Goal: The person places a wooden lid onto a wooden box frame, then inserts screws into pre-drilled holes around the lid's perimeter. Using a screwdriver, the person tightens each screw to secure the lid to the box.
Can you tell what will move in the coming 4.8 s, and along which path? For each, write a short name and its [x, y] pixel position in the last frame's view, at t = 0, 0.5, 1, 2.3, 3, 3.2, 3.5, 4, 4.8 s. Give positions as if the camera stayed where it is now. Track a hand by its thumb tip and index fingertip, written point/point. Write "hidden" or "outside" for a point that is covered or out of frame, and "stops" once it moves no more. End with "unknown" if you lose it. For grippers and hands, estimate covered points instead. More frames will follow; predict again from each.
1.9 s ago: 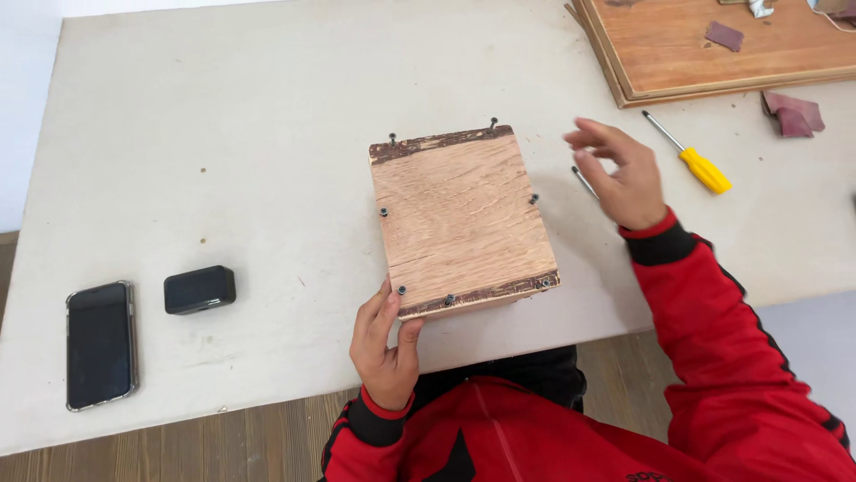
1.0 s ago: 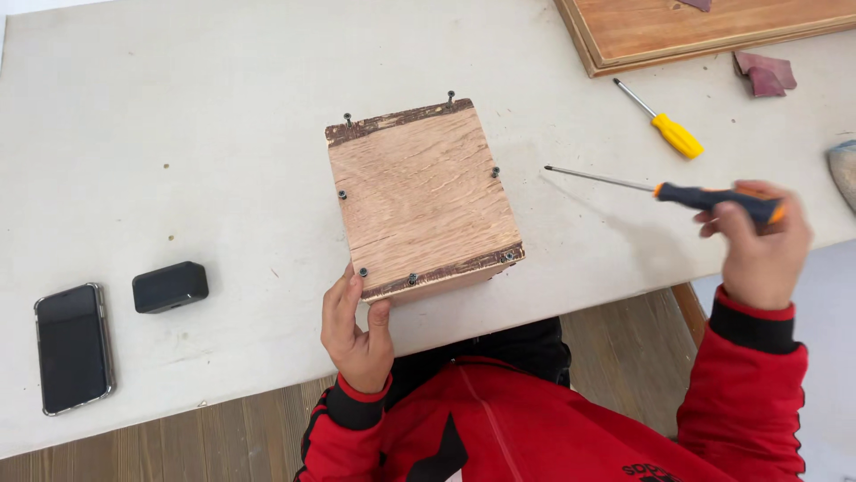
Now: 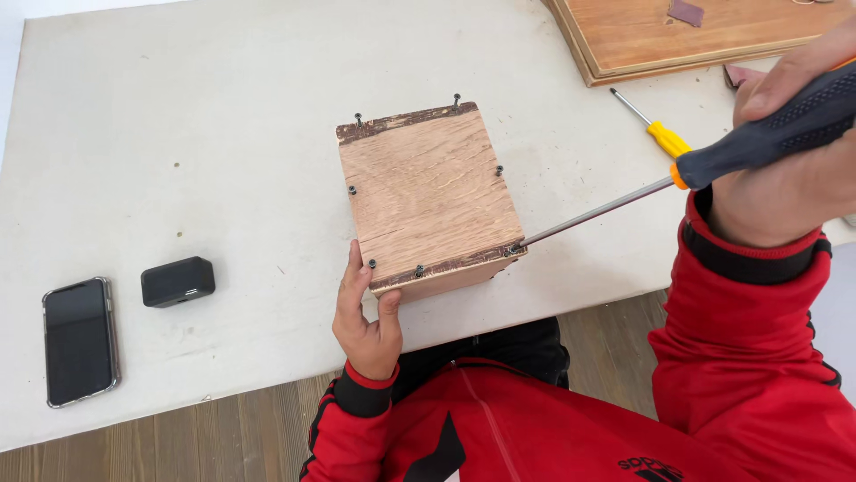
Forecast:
black and orange screwdriver: [695, 169] [696, 169] [689, 180] [583, 133] [598, 137] [589, 144] [566, 140] [517, 148] [579, 154]
left hand: [389, 291]/[369, 271] [390, 292]/[370, 272] [391, 290]/[371, 271] [395, 289]/[373, 271] [393, 287]/[372, 269] [395, 288]/[372, 268] [394, 288]/[373, 268] [393, 288]/[372, 268] [535, 247]/[505, 227]
right hand: outside/[775, 108] outside/[773, 114] outside/[763, 114] [617, 32]/outside [689, 73]/outside [630, 114]/outside [580, 30]/outside [476, 33]/outside [556, 20]/outside

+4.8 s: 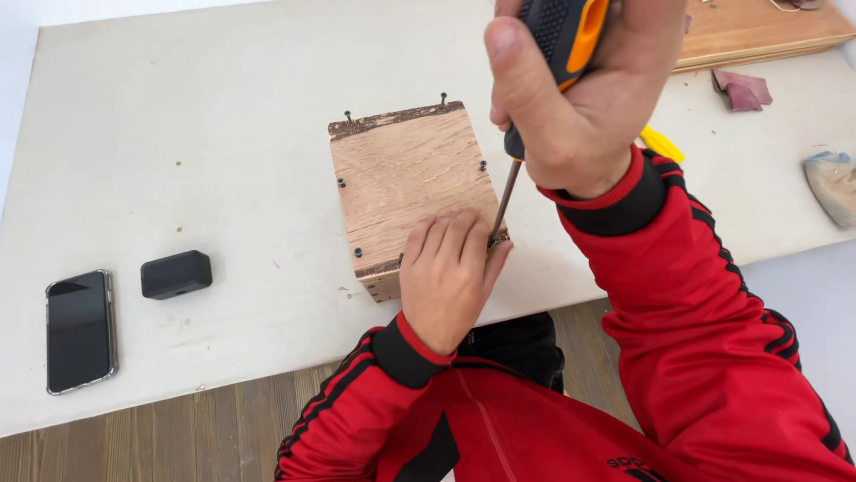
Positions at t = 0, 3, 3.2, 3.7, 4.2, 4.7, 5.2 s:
black and orange screwdriver: [519, 139] hidden [576, 147] [573, 155] [569, 165] [566, 149] [558, 149]
left hand: [515, 243]/[485, 222] [469, 252]/[484, 226] [470, 255]/[485, 227] [469, 253]/[485, 226] [470, 251]/[484, 227] [471, 251]/[484, 226] [476, 258]/[485, 227]

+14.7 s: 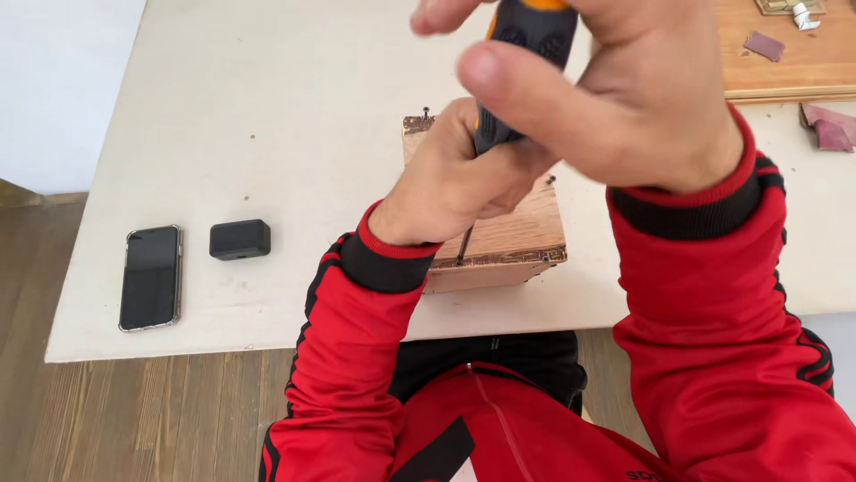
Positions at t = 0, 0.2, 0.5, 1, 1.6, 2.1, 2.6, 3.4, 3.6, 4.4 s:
black and orange screwdriver: [495, 129] [518, 129] [490, 153] [520, 154] [510, 178] [512, 170] [481, 183] [495, 203] [458, 200] hidden
small dark screw: hidden [458, 259] hidden hidden hidden hidden hidden hidden [422, 290] hidden
left hand: [533, 147]/[487, 178] [565, 166]/[522, 178] [538, 181]/[526, 135] [540, 170]/[536, 173] [527, 194]/[520, 166] [490, 189]/[515, 161] [441, 179]/[508, 200] [457, 189]/[531, 161] [462, 172]/[479, 212] [482, 286]/[445, 219]

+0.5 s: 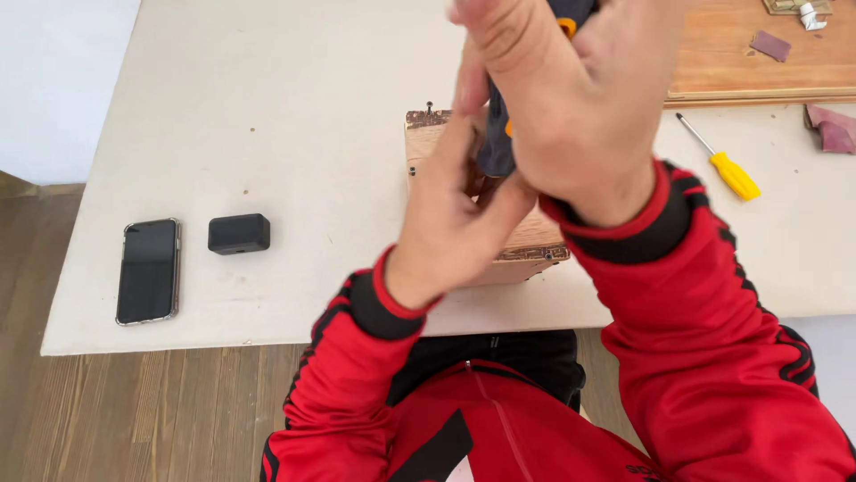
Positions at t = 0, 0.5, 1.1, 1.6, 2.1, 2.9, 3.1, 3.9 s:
black and orange screwdriver: [496, 150] [526, 151] [516, 176] [519, 168] [485, 181] [501, 202] [463, 198] hidden
left hand: [543, 179]/[532, 132] [547, 168]/[541, 171] [532, 192]/[525, 164] [495, 187]/[520, 159] [445, 176]/[513, 198] [463, 186]/[536, 159] [468, 169]/[482, 210] [484, 285]/[447, 216]

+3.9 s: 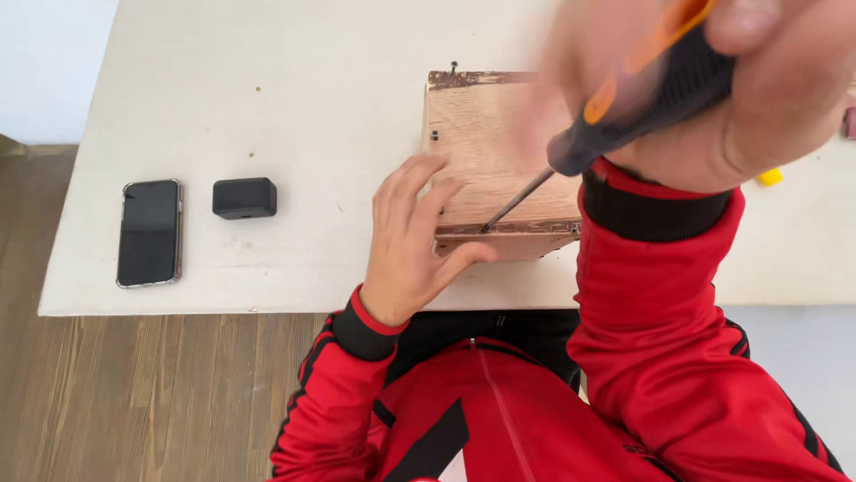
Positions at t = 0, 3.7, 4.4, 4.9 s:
black and orange screwdriver: hidden [593, 200] [573, 113] [562, 141]
left hand: [508, 258]/[474, 184] [492, 241]/[440, 182] stops

